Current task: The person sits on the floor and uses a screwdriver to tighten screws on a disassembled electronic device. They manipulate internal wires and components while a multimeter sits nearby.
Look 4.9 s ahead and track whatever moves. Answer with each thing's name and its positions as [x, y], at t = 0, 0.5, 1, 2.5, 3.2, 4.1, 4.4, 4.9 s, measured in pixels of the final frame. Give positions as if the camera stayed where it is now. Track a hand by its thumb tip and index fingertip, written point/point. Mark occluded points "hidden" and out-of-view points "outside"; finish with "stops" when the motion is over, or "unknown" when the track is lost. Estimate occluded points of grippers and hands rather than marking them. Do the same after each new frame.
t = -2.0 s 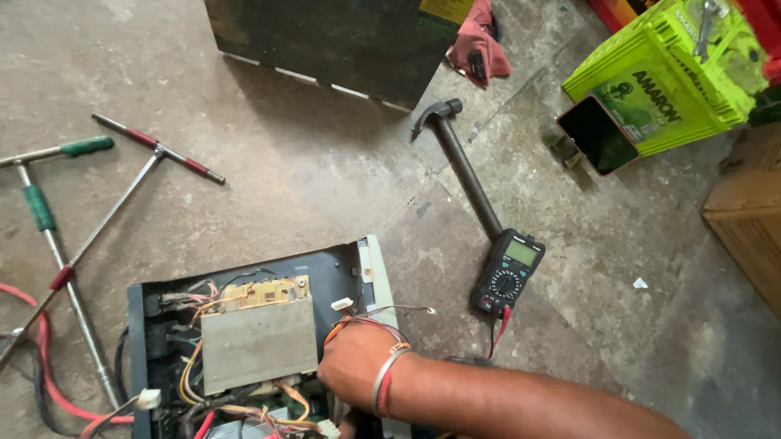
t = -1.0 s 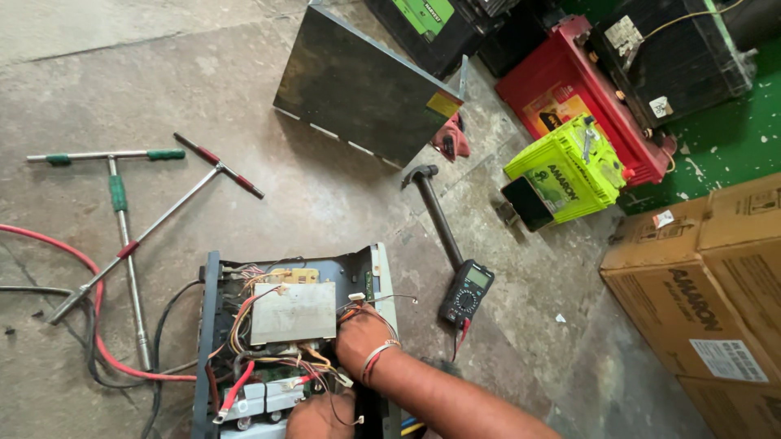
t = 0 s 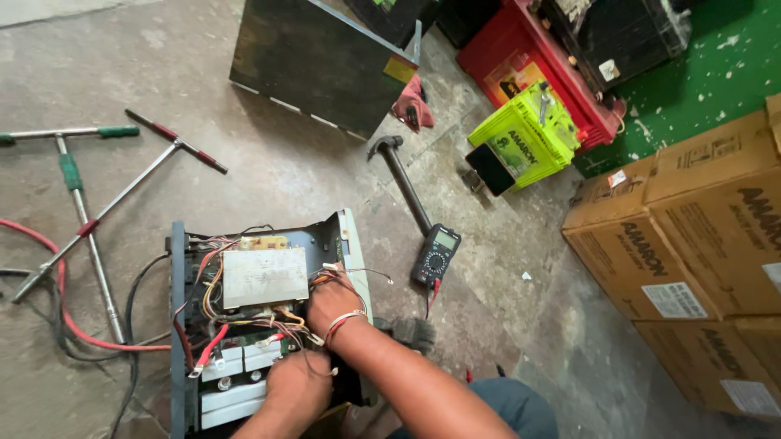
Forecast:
left hand: [318, 369]/[316, 375] [321, 365]/[317, 378] [321, 370]/[320, 377] [319, 351]/[313, 351] [325, 356]/[307, 349] [316, 347]/[319, 335] [318, 352]/[319, 335] [315, 355]/[318, 348]
right hand: [312, 301]/[318, 300] [309, 302]/[313, 297] [312, 302]/[315, 301] [334, 330]/[339, 327] [335, 313]/[335, 311] [326, 299]/[331, 300] [326, 301]/[332, 305] [323, 304]/[329, 306]

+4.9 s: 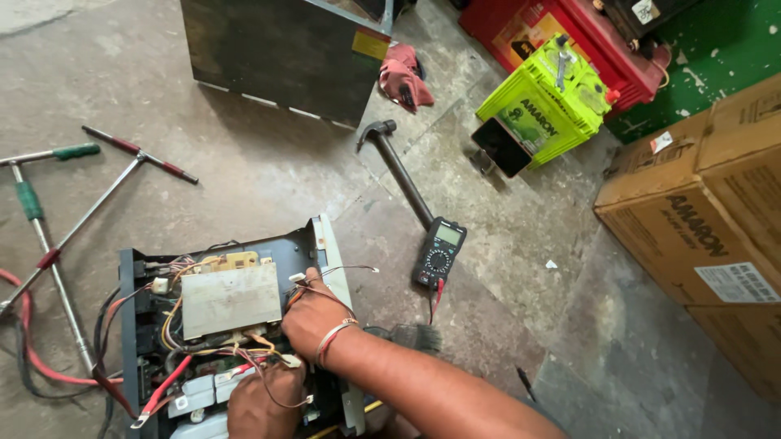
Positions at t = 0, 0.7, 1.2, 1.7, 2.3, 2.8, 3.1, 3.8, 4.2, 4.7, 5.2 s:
screwdriver with green handle and yellow shaft: [322, 434] [322, 434] [322, 434] [322, 434] [322, 434] [322, 434] [322, 434] [322, 434] [322, 434] [322, 434] [363, 420]
open inverter chassis: [237, 341] [236, 344] [240, 343] [241, 342] [240, 350] [241, 349] [241, 347] [238, 346] [235, 346] [233, 354] [226, 355]
left hand: [292, 385]/[295, 376] [288, 381]/[293, 373] [288, 385]/[291, 378] [283, 385]/[287, 386] [286, 386]/[287, 388] [283, 388]/[285, 390] [284, 386]/[285, 390] [284, 385]/[284, 389] [284, 383]/[286, 388] [301, 391]/[287, 375] [282, 404]/[278, 392]
right hand: [296, 329]/[305, 330] [298, 339]/[308, 338] [294, 334]/[304, 332] [293, 335]/[302, 334] [293, 340]/[301, 338] [296, 337]/[303, 331] [295, 338]/[301, 334] [292, 338]/[297, 334] [292, 337]/[300, 338] outside outside

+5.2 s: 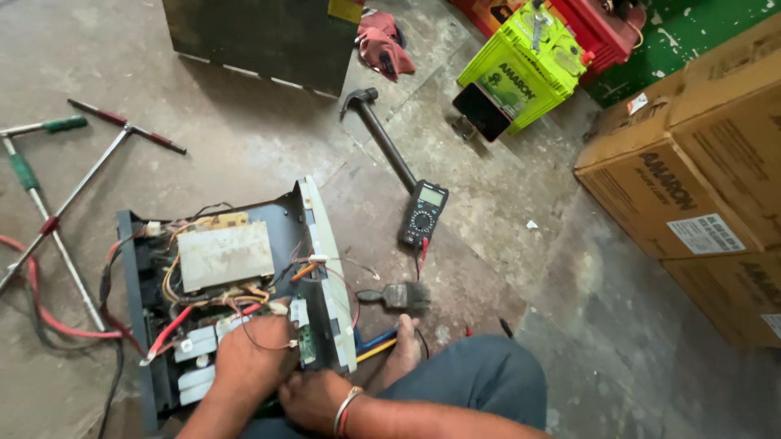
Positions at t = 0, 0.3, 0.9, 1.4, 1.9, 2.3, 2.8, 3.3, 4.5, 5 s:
screwdriver with green handle and yellow shaft: [364, 356] outside [420, 255] [370, 231] [343, 240] [332, 233] [317, 223] [291, 215] [280, 214] [284, 210]
open inverter chassis: [234, 298] [252, 300] [247, 287] stops
left hand: [287, 336]/[283, 326] [282, 348]/[279, 343] [297, 324]/[296, 303] [299, 316]/[295, 294] [300, 316]/[297, 292] [297, 314]/[298, 286] [308, 312]/[292, 314] [308, 309]/[293, 311] [289, 317]/[288, 314] [288, 316]/[290, 318]
right hand: [293, 402]/[294, 389] [318, 427]/[311, 414] [439, 290]/[451, 269] [399, 290]/[415, 276] [373, 295]/[383, 281] [369, 290]/[376, 278] [352, 295]/[366, 278] [329, 291]/[330, 272] [317, 283]/[313, 270] [311, 285]/[319, 268]

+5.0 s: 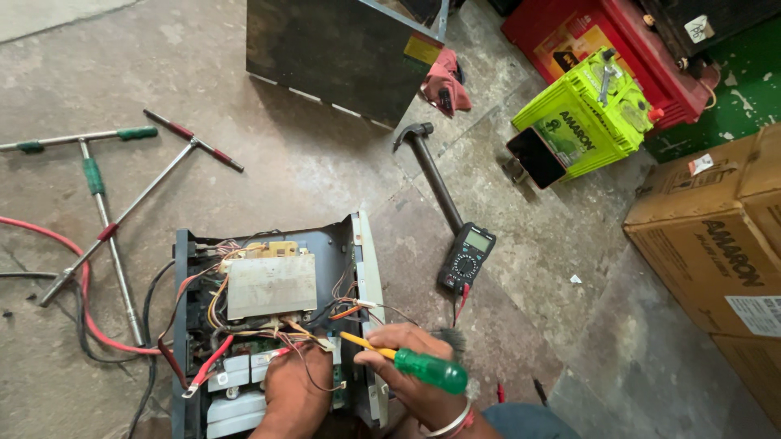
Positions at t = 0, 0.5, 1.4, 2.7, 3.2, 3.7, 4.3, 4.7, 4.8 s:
screwdriver with green handle and yellow shaft: [397, 356] [400, 341] [395, 352] [493, 346] [490, 345] [487, 331] [523, 330] [491, 338] [469, 338]
small screw: hidden hidden hidden [358, 329] [328, 338] [343, 329] [332, 327] [324, 321] [318, 323]
right hand: [362, 357]/[373, 340] [376, 350]/[371, 338] [368, 351]/[377, 333] [544, 348]/[530, 337] [548, 337]/[533, 326] [556, 317]/[537, 311] [564, 332]/[543, 328] [527, 339]/[514, 329] [518, 339]/[504, 327]

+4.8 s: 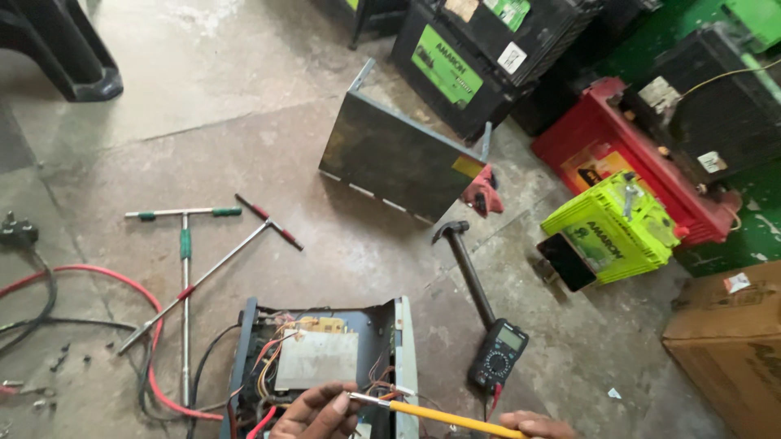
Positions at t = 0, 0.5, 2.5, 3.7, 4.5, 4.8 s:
screwdriver with green handle and yellow shaft: [491, 428] [526, 424] hidden [560, 417] [480, 419] [433, 400]
small screw: [348, 394] [352, 389] outside outside hidden hidden
left hand: [340, 398]/[344, 391] [336, 399]/[339, 381] outside/[391, 426] outside/[390, 435] outside/[390, 429] outside

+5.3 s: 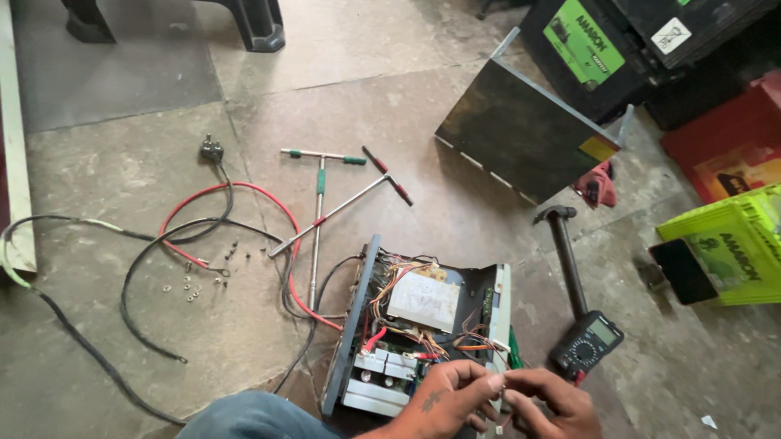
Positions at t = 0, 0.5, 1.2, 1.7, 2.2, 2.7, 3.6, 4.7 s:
short red cable with ring lug: [373, 339] [373, 339] hidden hidden [385, 323] [385, 312] [398, 342] [401, 355]
dark red-brown wire with white connector: hidden hidden [392, 291] [395, 281] [395, 274] [395, 282] [365, 336] [427, 360]
left hand: [494, 381]/[499, 390] [477, 370]/[469, 362] [381, 331]/[376, 311] [406, 304]/[383, 296] [386, 270]/[381, 269] [374, 300]/[388, 284] [360, 341]/[351, 333] [386, 349]/[387, 321]
right hand: [509, 395]/[509, 379] [517, 401]/[520, 393] [490, 421]/[494, 418] [402, 407]/[396, 403] [394, 375]/[388, 376] [393, 371]/[390, 373] [417, 360]/[401, 357] [388, 389]/[393, 388]

